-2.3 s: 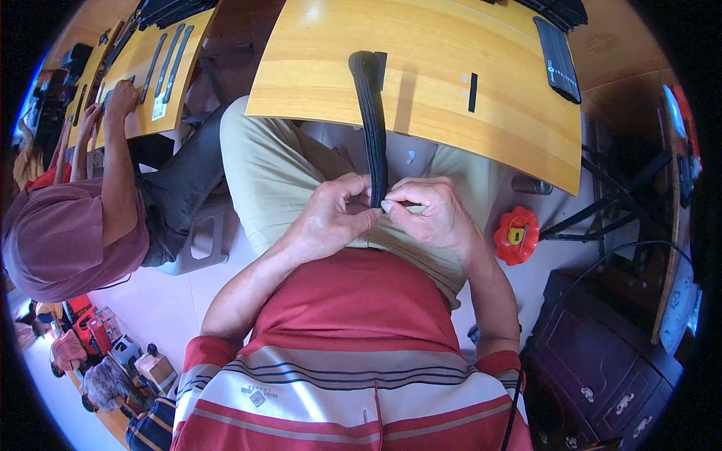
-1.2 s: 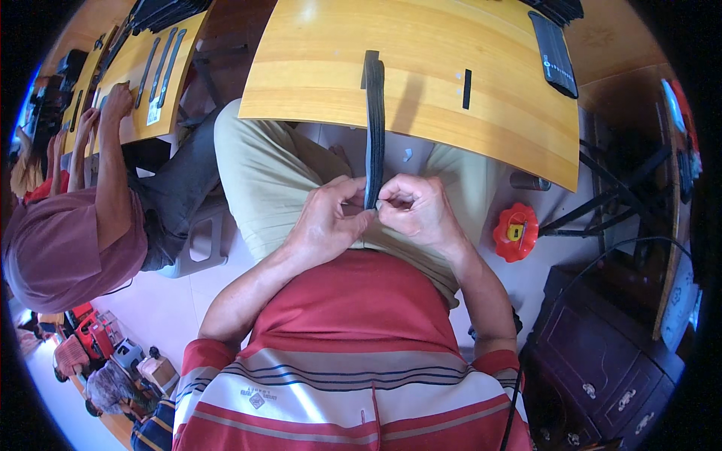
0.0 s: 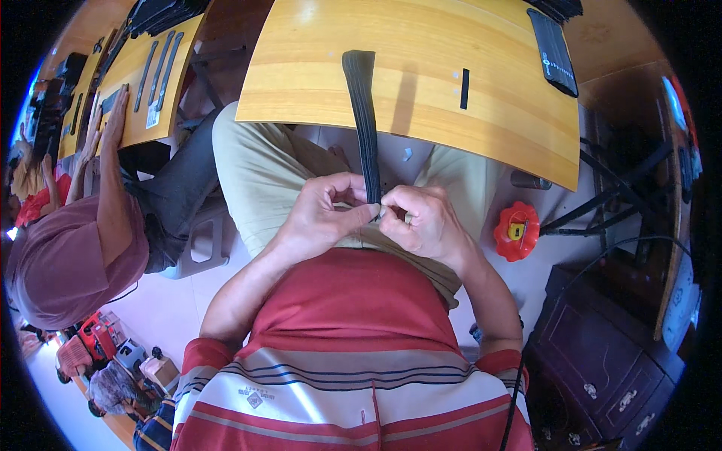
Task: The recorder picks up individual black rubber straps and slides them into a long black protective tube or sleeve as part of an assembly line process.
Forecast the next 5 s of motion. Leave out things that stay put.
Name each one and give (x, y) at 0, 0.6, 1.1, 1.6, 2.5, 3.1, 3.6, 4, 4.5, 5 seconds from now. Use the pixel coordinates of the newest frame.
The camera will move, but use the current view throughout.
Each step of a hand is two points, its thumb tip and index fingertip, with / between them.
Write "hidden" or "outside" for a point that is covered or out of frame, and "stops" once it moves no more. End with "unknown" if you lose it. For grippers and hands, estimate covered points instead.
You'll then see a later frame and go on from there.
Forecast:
bundle of black straps: (365, 130) (372, 139) (351, 143) (364, 151) (349, 149) (334, 144) (329, 140) (335, 140) (387, 159) (370, 134)
black strap with logo: hidden hidden hidden hidden hidden hidden hidden hidden (382, 196) (341, 209)
left hand: (376, 216)/(379, 197) (372, 215)/(374, 203) (370, 210)/(365, 202) (369, 216)/(366, 209) (366, 217)/(370, 207) (361, 204)/(367, 202) (352, 206)/(365, 186) (359, 210)/(369, 181) (355, 229)/(369, 212) (341, 205)/(354, 191)
right hand: (385, 215)/(391, 209) (384, 213)/(394, 215) (378, 213)/(381, 208) (376, 219)/(387, 219) (380, 215)/(379, 208) (376, 209)/(377, 203) (361, 219)/(361, 207) (369, 209)/(369, 202) (404, 180)/(405, 172) (336, 236)/(343, 187)

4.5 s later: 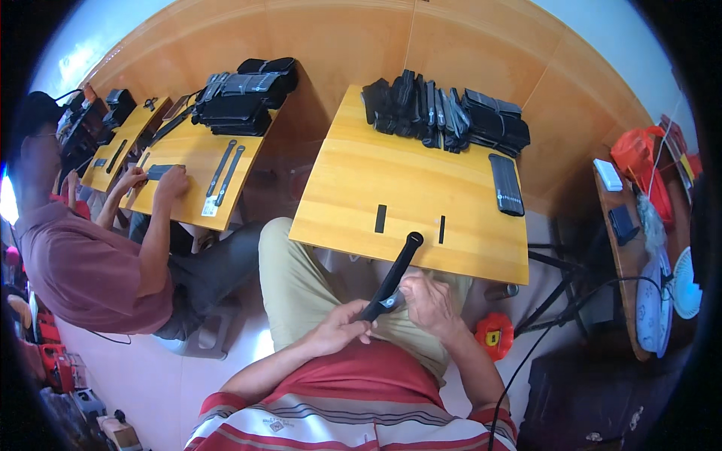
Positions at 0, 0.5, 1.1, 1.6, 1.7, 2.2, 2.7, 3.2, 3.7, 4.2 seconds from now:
bundle of black straps: (391, 278) (381, 262) (370, 264) (307, 278) (310, 279) (309, 277) (311, 277) (311, 278) (311, 278) (296, 275)
black strap with logo: (389, 301) (360, 303) (375, 250) (421, 140) (382, 153) (344, 162) (340, 159) (337, 154) (337, 160) (326, 208)
left hand: (368, 325)/(378, 314) (359, 308)/(368, 300) (339, 301)/(344, 304) (294, 309)/(302, 316) (297, 310)/(304, 316) (298, 308)/(306, 314) (300, 309)/(307, 314) (301, 309)/(307, 314) (301, 308)/(306, 317) (291, 308)/(300, 311)
right hand: (403, 291)/(405, 284) (358, 326)/(366, 293) (407, 231)/(402, 240) (432, 153)/(431, 149) (400, 163)/(400, 159) (354, 185)/(354, 177) (340, 190)/(346, 175) (336, 182)/(343, 170) (332, 193)/(341, 181) (330, 259)/(334, 237)

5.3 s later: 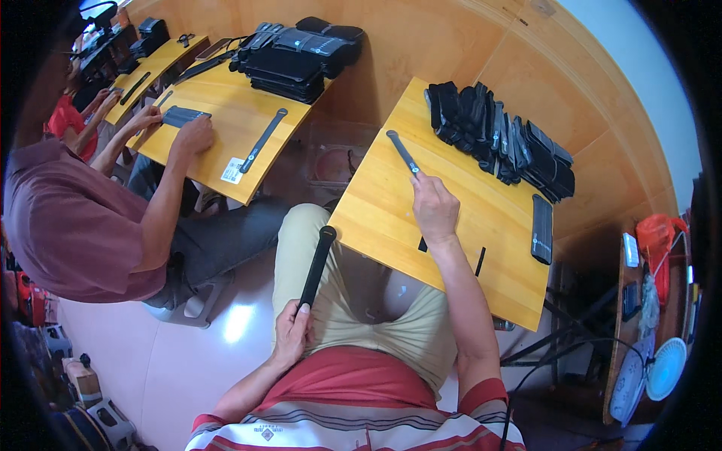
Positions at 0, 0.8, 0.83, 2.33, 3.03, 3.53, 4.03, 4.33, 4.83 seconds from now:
bundle of black straps: (316, 269) (315, 270) (315, 270) (320, 273) (349, 263) (364, 268) (379, 270) stops
left hand: (305, 306)/(312, 308) (305, 307)/(311, 311) (305, 307)/(311, 311) (303, 308)/(316, 310) (380, 319)/(379, 300) (386, 326)/(387, 307) (386, 330)/(389, 311) stops
right hand: (416, 182)/(421, 176) (389, 185)/(395, 184) (390, 184)/(396, 183) (430, 190)/(432, 182) (389, 323)/(392, 306) (397, 329)/(397, 311) (397, 333)/(398, 322) stops

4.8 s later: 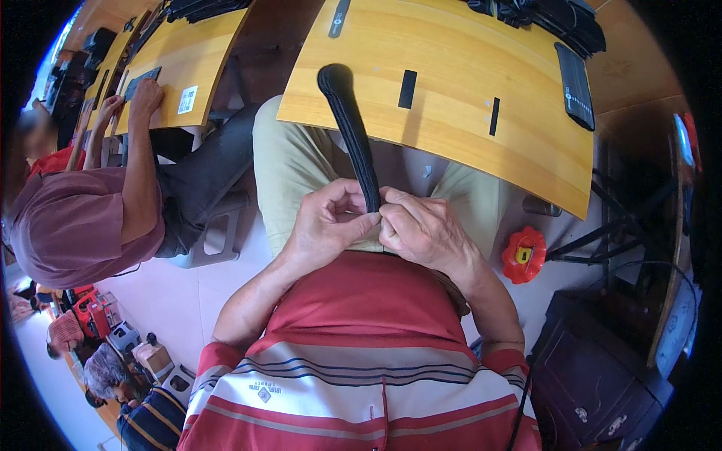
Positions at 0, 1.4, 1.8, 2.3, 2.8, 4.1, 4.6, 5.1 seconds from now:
bundle of black straps: (355, 140) (327, 161) (324, 156) (350, 167) (304, 187) (294, 179) stops
black strap with logo: hidden (372, 225) (356, 232) (365, 219) (563, 37) (386, 25) (378, 14) (374, 7)
left hand: (376, 218)/(374, 197) (357, 230)/(354, 209) (341, 238)/(351, 211) (344, 253)/(357, 221) (311, 257)/(308, 239) (307, 240)/(306, 223) stops
right hand: (394, 219)/(392, 212) (366, 237)/(362, 216) (361, 232)/(358, 221) (374, 212)/(370, 208) (583, 48)/(580, 39) (383, 51)/(382, 43) (366, 43)/(379, 34) (368, 31)/(370, 27)

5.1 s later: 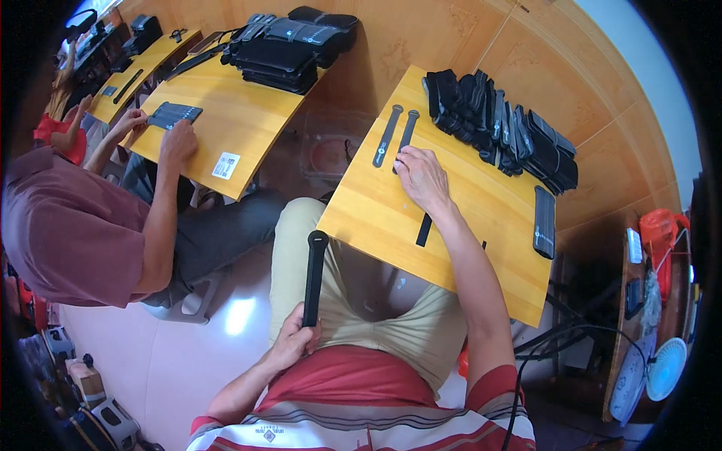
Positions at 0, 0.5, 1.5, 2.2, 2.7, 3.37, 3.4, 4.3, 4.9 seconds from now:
bundle of black straps: (314, 280) (315, 270) (348, 251) (360, 258) (355, 257) (348, 263) (349, 264) (361, 272) (366, 273)
black strap with logo: (406, 139) (399, 157) stops
left hand: (315, 331)/(317, 318) (315, 308)/(322, 309) (360, 312)/(363, 288) (364, 318)/(366, 296) (358, 318)/(360, 295) (357, 319)/(362, 299) (357, 320)/(363, 299) (362, 330)/(368, 312) (363, 332)/(370, 315)
right hand: (400, 164)/(401, 159) (381, 215)/(381, 202) (375, 314)/(374, 304) (375, 321)/(375, 313) (372, 321)/(371, 312) (375, 319)/(376, 314) (376, 319)/(376, 314) (377, 323)/(381, 319) (377, 325)/(380, 321)

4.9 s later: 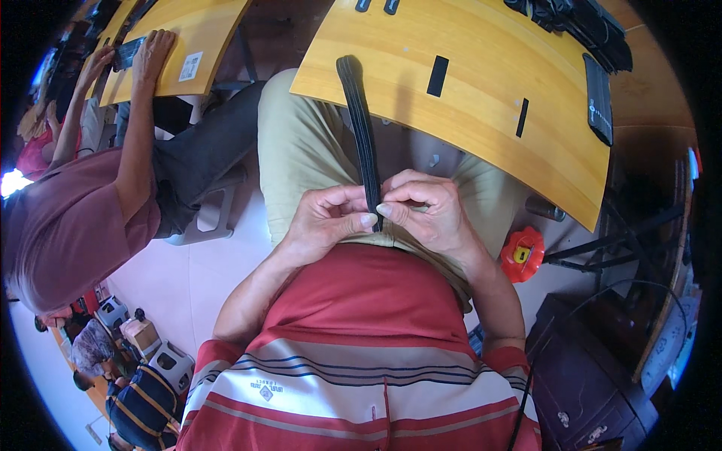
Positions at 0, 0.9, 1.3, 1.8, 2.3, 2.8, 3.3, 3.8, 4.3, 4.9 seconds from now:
bundle of black straps: (363, 139) (378, 145) (385, 151) (384, 153) (380, 150) (376, 150) (370, 148) (373, 150) (366, 148) (364, 147)
right hand: (383, 209)/(387, 202) (386, 218)/(387, 208) (385, 224)/(386, 213) (382, 224)/(381, 210) (379, 226)/(381, 218) (378, 225)/(377, 217) (390, 234)/(388, 222) (386, 237)/(389, 226) (386, 231)/(387, 222) (387, 229)/(387, 220)

